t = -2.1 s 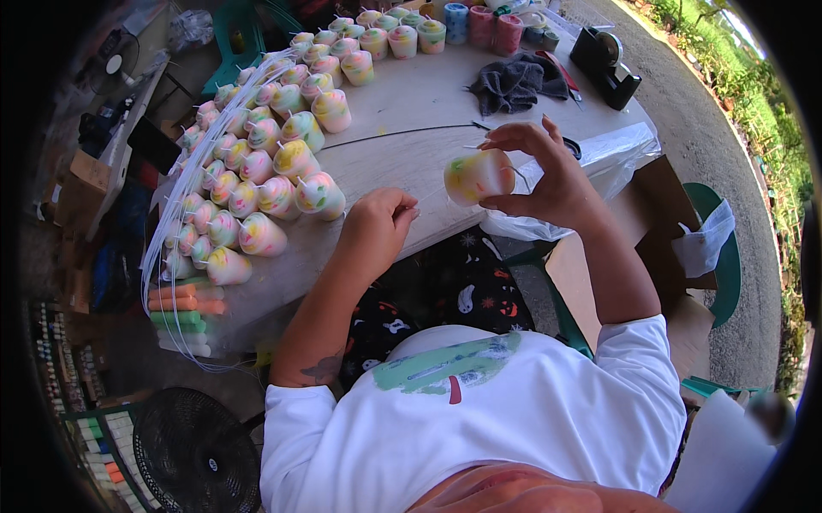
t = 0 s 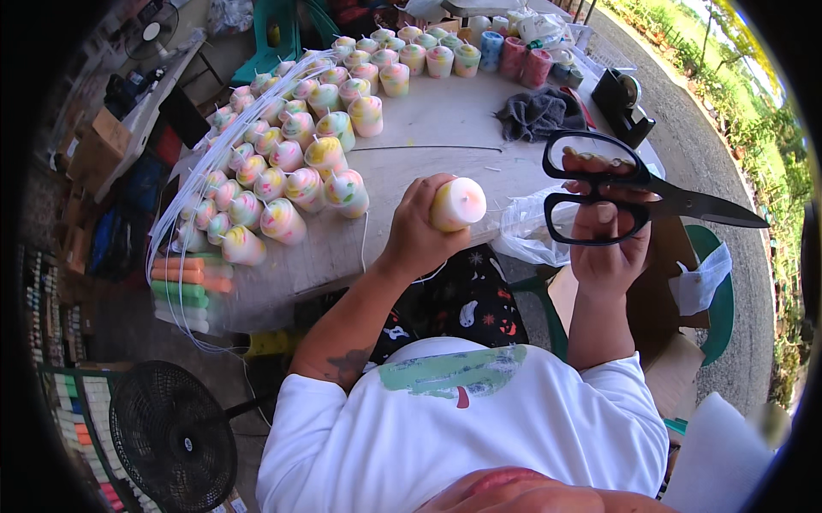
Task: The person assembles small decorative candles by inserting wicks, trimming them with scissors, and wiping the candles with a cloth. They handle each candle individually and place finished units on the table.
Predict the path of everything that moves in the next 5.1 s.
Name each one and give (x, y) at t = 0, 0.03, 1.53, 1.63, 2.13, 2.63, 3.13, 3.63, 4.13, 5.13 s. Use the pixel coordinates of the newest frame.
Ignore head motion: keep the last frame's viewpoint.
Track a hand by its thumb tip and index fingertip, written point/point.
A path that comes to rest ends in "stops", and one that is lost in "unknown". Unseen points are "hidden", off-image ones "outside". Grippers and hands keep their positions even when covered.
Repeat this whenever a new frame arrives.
pastel swirl candle: (457, 205) (458, 206) (454, 209) (452, 208) (460, 207) (394, 164) (383, 166) (393, 164) (443, 99) (421, 85)
large scissors with dark blue handles: (638, 195) (597, 194) (561, 175) (535, 181) (522, 168) (484, 282) (467, 262) (466, 239) (560, 168) (550, 150)
left hand: (462, 224)/(452, 181) (461, 225)/(453, 182) (460, 222)/(454, 179) (461, 227)/(455, 184) (464, 227)/(455, 185) (385, 161)/(407, 143) (370, 160)/(404, 142) (377, 158)/(423, 146) (456, 101)/(431, 93) outside
right hand: (544, 214)/(550, 173) (520, 219)/(523, 179) (523, 219)/(536, 178) (508, 219)/(511, 181) (515, 214)/(517, 178) (490, 314)/(475, 310) (469, 281)/(461, 291) (476, 245)/(459, 278) (550, 192)/(570, 192) (491, 204)/(489, 177)

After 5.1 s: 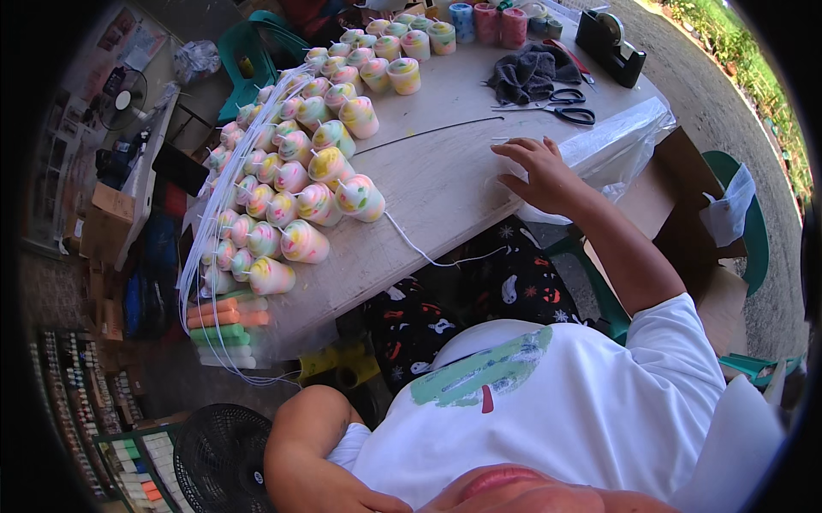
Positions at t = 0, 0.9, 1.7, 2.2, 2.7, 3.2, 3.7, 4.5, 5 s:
pastel swirl candle: (360, 198) (365, 200) (384, 176) (440, 177) (469, 158) (463, 149) stops
white wick string: (430, 260) (435, 266) (432, 246) (369, 175) (401, 146) (500, 181) (483, 193) (488, 191) (486, 179)
left hand: outside (367, 224)/(327, 195) (340, 170)/(360, 153) (321, 164)/(336, 143) (368, 115)/(293, 87) (468, 182)/(474, 135) (511, 235)/(509, 207) (503, 213)/(494, 213) (518, 199)/(517, 195)
right hand: (505, 178)/(495, 150) (378, 227)/(362, 173) (438, 227)/(429, 175) (448, 203)/(445, 156) (465, 174)/(487, 157) (540, 202)/(529, 190) (521, 220)/(506, 214) (515, 221)/(511, 205) (534, 203)/(530, 193)

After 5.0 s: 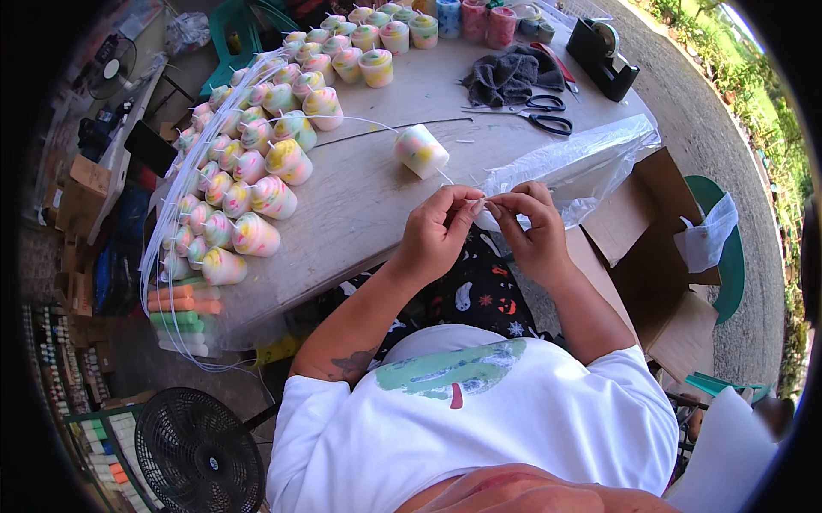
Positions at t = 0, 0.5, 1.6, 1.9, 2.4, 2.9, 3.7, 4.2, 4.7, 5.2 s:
white wick string: (451, 181) (469, 205) (450, 182) (452, 182) (450, 183) (451, 182) (453, 177) stops
left hand: (478, 206)/(477, 202) (469, 198)/(464, 196) (460, 184)/(459, 205) (467, 191)/(458, 209) (468, 191)/(451, 206) (460, 183)/(454, 201) (463, 190)/(460, 200) (463, 188)/(458, 195) stops
right hand: (495, 212)/(492, 202) (480, 212)/(478, 216) (470, 209)/(468, 199) (481, 206)/(471, 208) (475, 211)/(473, 204) (487, 198)/(486, 187) (483, 202)/(475, 188) (474, 202)/(473, 185) (476, 200)/(473, 185) (484, 200)/(481, 189)

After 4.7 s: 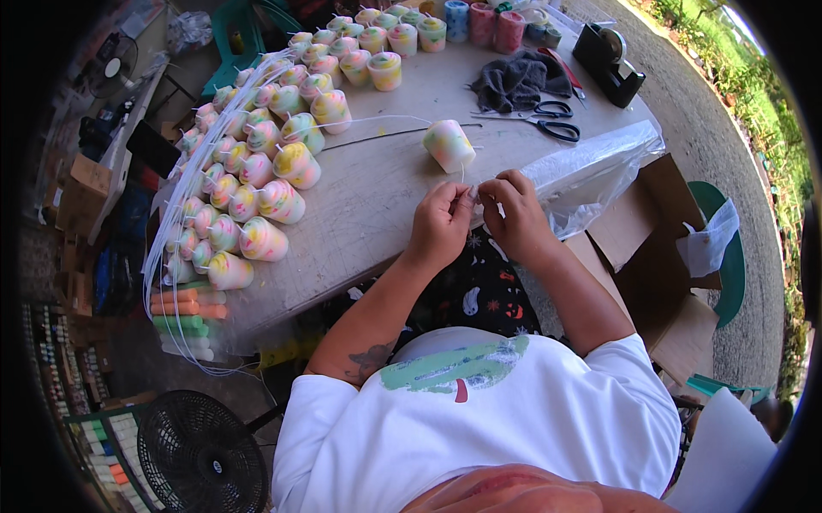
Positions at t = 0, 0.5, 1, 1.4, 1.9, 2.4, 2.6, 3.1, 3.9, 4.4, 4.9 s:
pastel swirl candle: (448, 146) (448, 146) (448, 146) (448, 146) (448, 146) (468, 201) (520, 255) (418, 310) (379, 242) (382, 247) (392, 256)
large scissors with dark blue handles: (534, 119) (534, 119) (534, 119) (534, 119) (534, 119) (534, 119) (534, 119) (534, 119) (539, 139) (465, 230) (511, 265)
white wick string: (464, 181) (462, 181) (462, 181) (461, 179) (465, 192) (379, 141) (411, 237) (405, 265) (398, 302) hidden hidden
left hand: (472, 193)/(470, 200) (467, 191)/(469, 200) (471, 191)/(470, 203) (474, 194)/(471, 206) (410, 137)/(413, 104) (421, 170)/(433, 138) (359, 254)/(357, 213) (420, 318)/(387, 247) (417, 264)/(394, 225) (406, 254)/(369, 221) (412, 264)/(378, 231)
right hand: (486, 206)/(483, 191) (493, 206)/(491, 196) (486, 211)/(480, 192) (495, 218)/(495, 211) (478, 159)/(496, 130) (487, 231)/(474, 167) (544, 274)/(518, 210) (443, 317)/(392, 267) (565, 149)/(568, 141) (470, 265)/(451, 232) (479, 287)/(481, 257)

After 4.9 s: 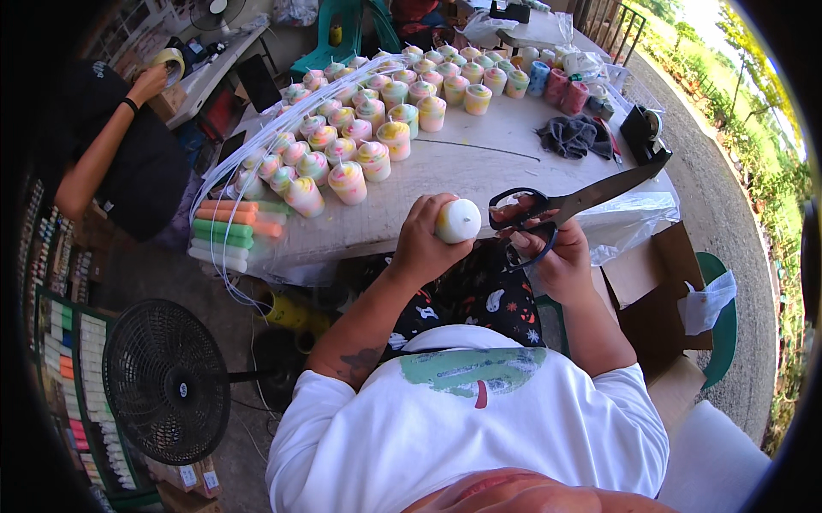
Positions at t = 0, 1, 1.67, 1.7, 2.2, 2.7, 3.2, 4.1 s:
pastel swirl candle: (457, 221) (466, 228) (430, 206) (423, 198) (396, 183) (392, 186) (468, 210) (520, 109)
large scissors with dark blue handles: (559, 210) (539, 227) (559, 210) (549, 221) (466, 250) (513, 184) (507, 144) (507, 144)
white wick string: hidden hidden (437, 268) (441, 263) (444, 252) (451, 252) (453, 278) (441, 234)
left hand: (468, 236)/(453, 199) (473, 242)/(463, 204) (455, 222)/(441, 195) (445, 210)/(435, 186) (370, 172)/(415, 165) (373, 172)/(417, 174) (443, 190)/(480, 207) (345, 203)/(382, 195)
right hand: (528, 239)/(535, 215) (520, 255)/(524, 227) (528, 261)/(521, 235) (526, 269)/(517, 247) (493, 260)/(463, 289) (504, 207)/(522, 207) (460, 237)/(469, 184) (490, 277)/(484, 274)

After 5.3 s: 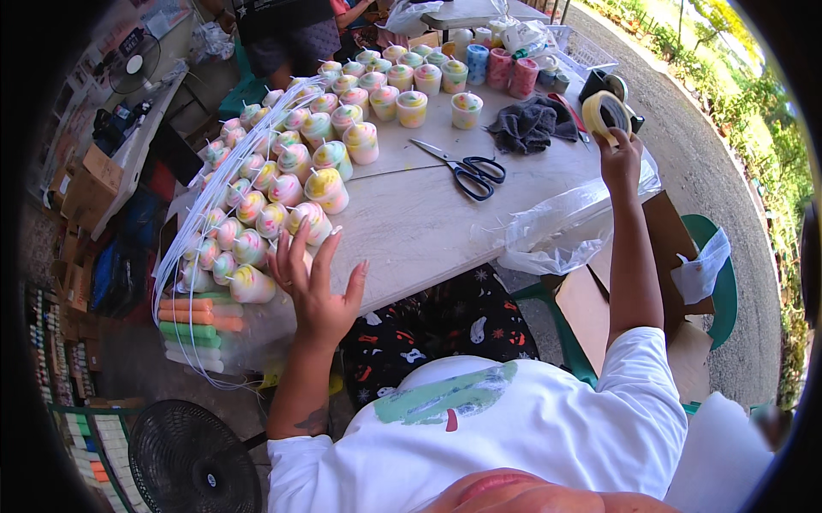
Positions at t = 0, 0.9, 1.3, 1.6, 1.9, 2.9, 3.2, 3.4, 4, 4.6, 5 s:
large scissors with dark blue handles: (461, 169) (461, 169) (461, 169) (453, 156) (463, 151) (189, 362) (201, 379) (201, 393) (293, 304) (436, 190) (430, 184)
dark gray cloth: (532, 124) (562, 111) (554, 183) (528, 188) (532, 201) (557, 159) (353, 264) (351, 257) (394, 223) (569, 249) (545, 234)
roll of clear yellowish tape: (605, 115) (611, 150) stops
left hand: (360, 265)/(337, 233) (499, 147)/(470, 116) (545, 181)/(550, 178) (477, 178)/(469, 156) (478, 175)/(476, 164) (164, 420)/(160, 395) (172, 440)/(173, 421) (173, 450)/(175, 434) (305, 342)/(293, 333) (457, 216)/(461, 209) (529, 172)/(551, 184)
right hand: (594, 136)/(604, 127) (554, 104)/(553, 104) (540, 139)/(536, 148) (513, 164)/(527, 133) (537, 197)/(520, 182) (545, 143)/(535, 139) (355, 284)/(340, 283) (352, 288)/(346, 283) (392, 236)/(367, 231) (581, 227)/(589, 216) (545, 192)/(546, 197)

